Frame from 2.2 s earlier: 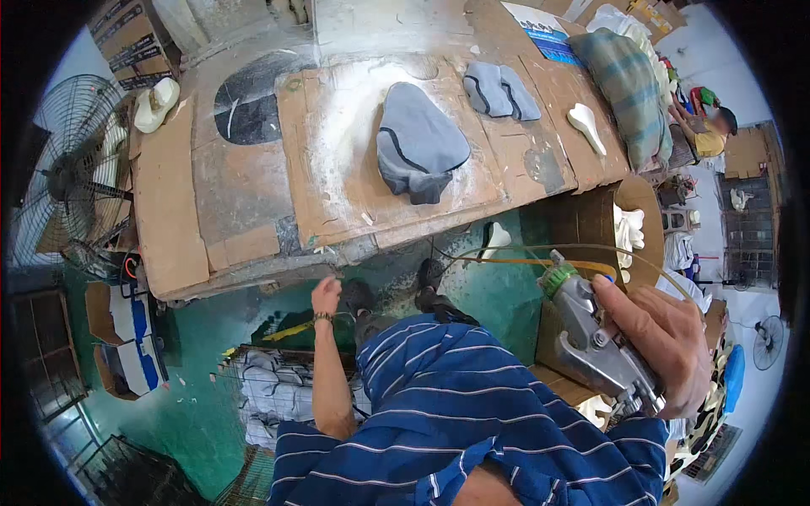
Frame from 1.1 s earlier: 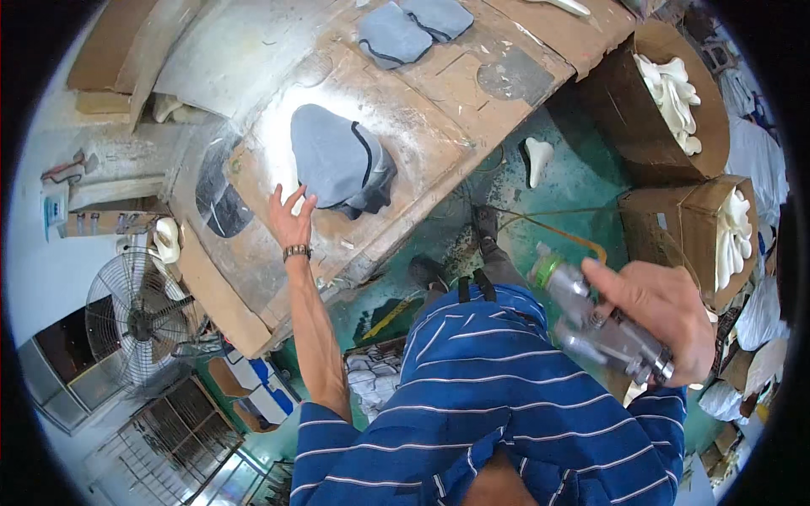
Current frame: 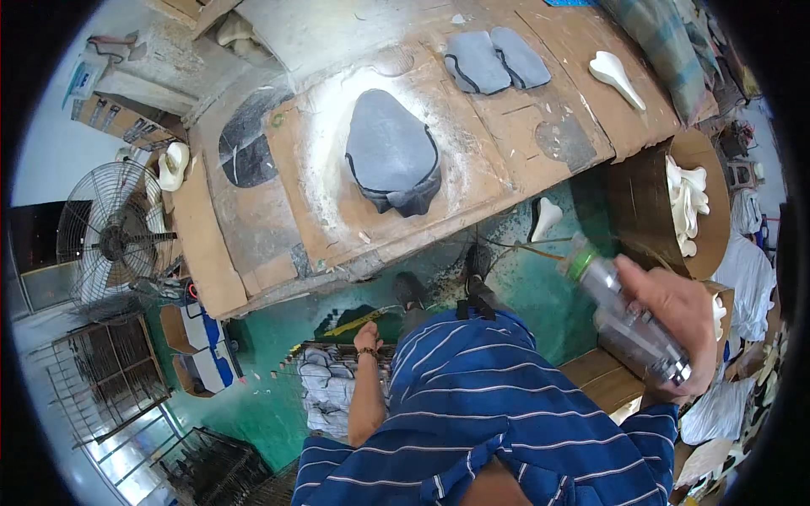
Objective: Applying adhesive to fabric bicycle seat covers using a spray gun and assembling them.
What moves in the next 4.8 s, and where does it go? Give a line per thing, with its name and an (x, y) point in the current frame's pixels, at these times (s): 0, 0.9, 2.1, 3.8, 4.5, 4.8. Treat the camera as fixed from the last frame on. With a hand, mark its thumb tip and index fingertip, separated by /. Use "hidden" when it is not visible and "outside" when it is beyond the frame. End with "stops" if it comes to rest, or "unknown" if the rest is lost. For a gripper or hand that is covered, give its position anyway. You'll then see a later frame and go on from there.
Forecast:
metal spray gun with green collar: (623, 314) (660, 288) (651, 281) (369, 425) (539, 420) (600, 347)
grey fabric seat cover: (390, 143) (410, 133) (566, 52) (565, 66) stops
left hand: (373, 323)/(374, 321) (364, 185)/(357, 172) (558, 76)/(533, 52) (358, 299)/(360, 296) (365, 175)/(354, 159) (358, 182)/(348, 167)
right hand: (619, 331)/(625, 253) (652, 312)/(664, 244) (651, 305)/(658, 258) (391, 447)/(343, 380) (546, 430)/(552, 368) (596, 372)/(610, 298)

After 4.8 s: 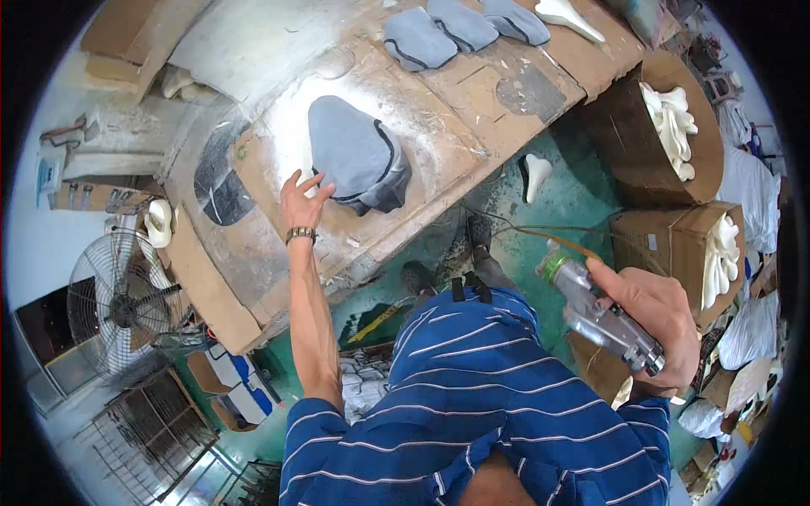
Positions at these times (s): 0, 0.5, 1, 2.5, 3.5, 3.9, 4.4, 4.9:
metal spray gun with green collar: (597, 316) (596, 220) (583, 278) (613, 307) (653, 255) (659, 257) (661, 247) (594, 200)
grey fabric seat cover: (348, 148) (349, 147) (349, 142) (349, 142) (402, 22) (514, 65) (512, 87) (512, 87)
left hand: (332, 189)/(320, 177) (331, 194)/(318, 182) (299, 234)/(294, 225) (301, 230)/(296, 223) (367, 28)/(358, 18) (513, 93)/(501, 80) (460, 223)/(456, 211) (398, 328)/(401, 326)
right hand: (599, 342)/(597, 260) (607, 266)/(582, 167) (598, 331)/(574, 198) (617, 323)/(598, 250) (652, 284)/(651, 215) (657, 288)/(663, 227) (665, 277)/(655, 203) (609, 254)/(575, 146)

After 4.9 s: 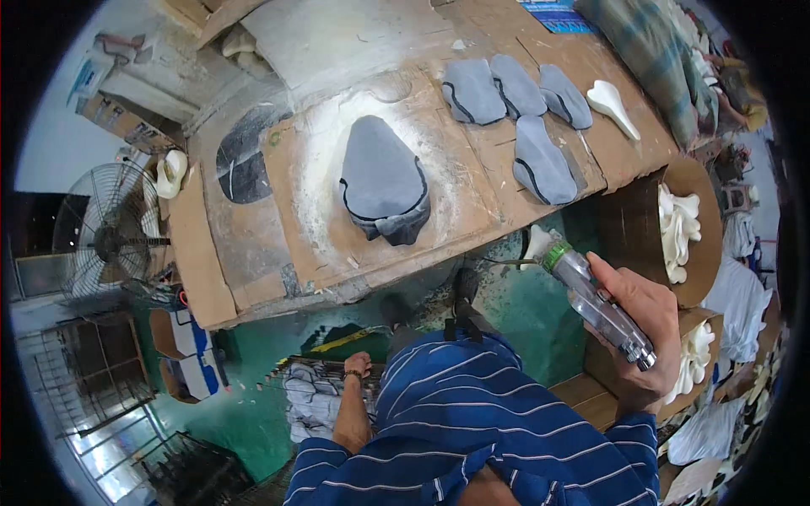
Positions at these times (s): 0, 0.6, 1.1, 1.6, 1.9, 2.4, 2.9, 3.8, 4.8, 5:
metal spray gun with green collar: (597, 301) (410, 401) (413, 471) (552, 411) (547, 403) (599, 362) (613, 314) (566, 300) (581, 303) (565, 360)
left hand: (367, 353)/(370, 352) (360, 340)/(361, 334) (335, 286)/(334, 280) (370, 199)/(364, 190) (345, 190)/(342, 184) (359, 208)/(347, 193) (376, 201)/(363, 186) (374, 370)/(373, 371) (362, 343)/(360, 340) (364, 344)/(364, 341)
right hand: (596, 346)/(597, 253) (442, 428)/(386, 342) (431, 485)/(397, 436) (558, 429)/(562, 368) (560, 414)/(562, 354) (597, 386)/(604, 325) (608, 328)/(611, 275) (550, 301)/(550, 245) (565, 350)/(576, 258) (562, 395)/(568, 305)

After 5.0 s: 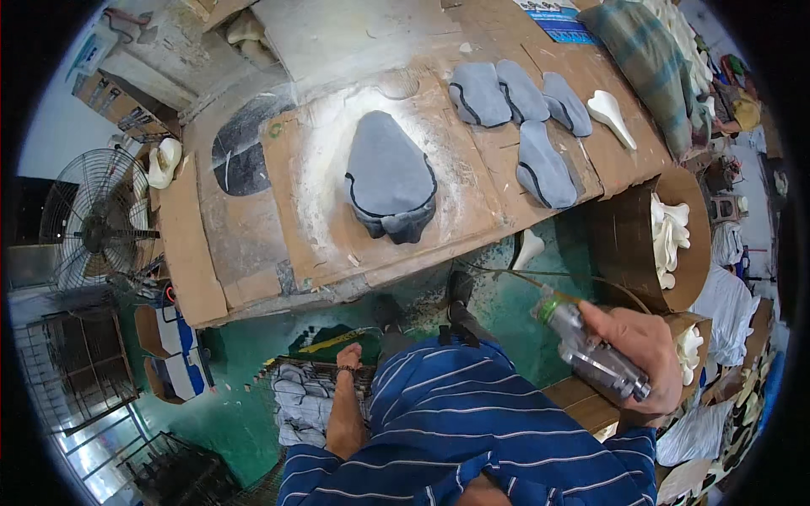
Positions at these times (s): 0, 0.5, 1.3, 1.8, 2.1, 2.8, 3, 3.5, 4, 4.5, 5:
metal spray gun with green collar: (591, 347) (612, 343) (621, 327) (623, 353) (636, 338) (637, 351) (636, 347) (636, 330) (629, 332) (617, 309) (585, 262)
grey fabric seat cover: (389, 164) (389, 164) (389, 165) (392, 159) (404, 130) (584, 94) (597, 104) (622, 73) (562, 156) stops
grey fabric seat cover: hidden hidden hidden hidden (415, 186) (531, 179) (530, 175) (502, 180) stops
left hand: (359, 344)/(358, 342) (357, 321)/(355, 317) (362, 208)/(349, 188) (370, 189)/(366, 177) (371, 125)/(368, 113) (593, 84)/(584, 72) (608, 95)/(599, 83) (640, 67)/(627, 47) (590, 180)/(587, 166) (571, 180)/(558, 149) (454, 201)/(448, 179)
right hand: (590, 379)/(593, 295) (604, 389)/(618, 302) (626, 368)/(621, 286) (631, 364)/(636, 309) (641, 357)/(644, 303) (635, 373)/(648, 328) (634, 368)/(646, 326) (633, 352)/(645, 312) (623, 345)/(636, 316) (613, 324)/(620, 291) (582, 275)/(584, 244)

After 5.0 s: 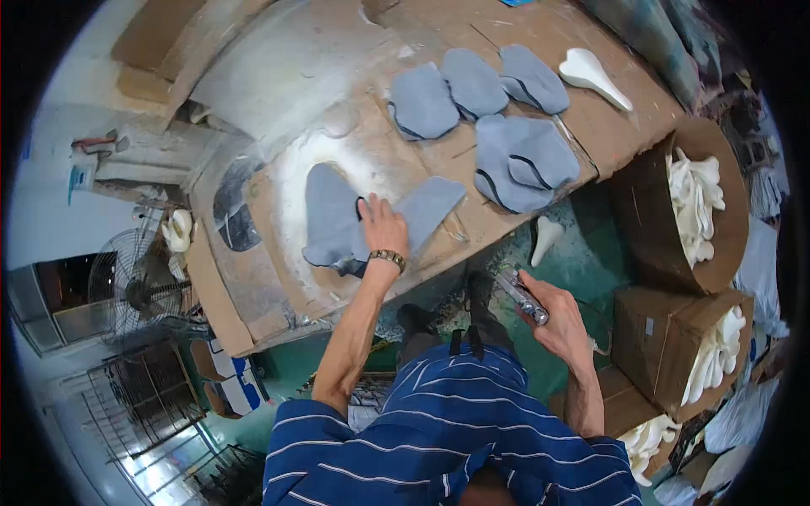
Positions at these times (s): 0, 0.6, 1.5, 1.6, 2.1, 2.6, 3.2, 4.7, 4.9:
metal spray gun with green collar: (521, 297) (434, 181) (455, 179) (451, 178) (425, 177) (422, 196) (422, 196) (416, 197) (414, 197)
grey fabric seat cover: (418, 215) (317, 244) (293, 197) (278, 195) (251, 199) (315, 228) (334, 224) (336, 212) (336, 212)
left hand: (403, 234)/(393, 214) (334, 262)/(320, 257) (292, 233)/(314, 223) (272, 238)/(295, 222) (271, 220)/(278, 199) (309, 245)/(296, 240) (320, 224)/(306, 217) (366, 261)/(331, 209) (367, 261)/(332, 211)
right hand: (524, 310)/(525, 273) (444, 202)/(439, 173) (417, 216)/(420, 196) (409, 214)/(412, 196) (400, 192)/(398, 184) (369, 220)/(371, 209) (382, 213)/(385, 211) (437, 213)/(434, 190) (444, 213)/(440, 191)

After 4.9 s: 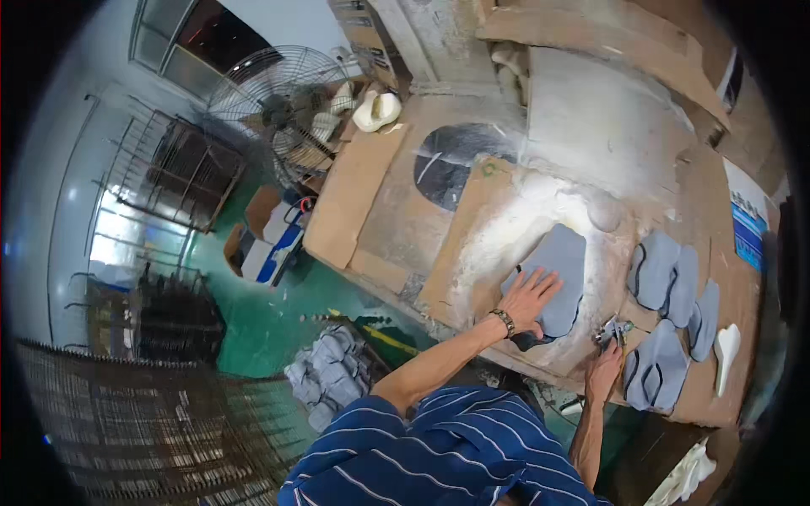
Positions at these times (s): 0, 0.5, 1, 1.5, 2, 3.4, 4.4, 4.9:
metal spray gun with green collar: (610, 336) (605, 387) outside outside outside (334, 481) outside outside
left hand: (538, 337)/(560, 281) (550, 342)/(568, 279) (535, 330)/(560, 278) (516, 349)/(520, 305) (402, 397)/(397, 404) (404, 353)/(407, 351) (516, 299)/(523, 282) (518, 307)/(542, 285)
right hand: (602, 356)/(615, 340) (598, 396)/(617, 388) outside/(597, 497) outside outside/(597, 494) (353, 503)/(377, 486) outside outside

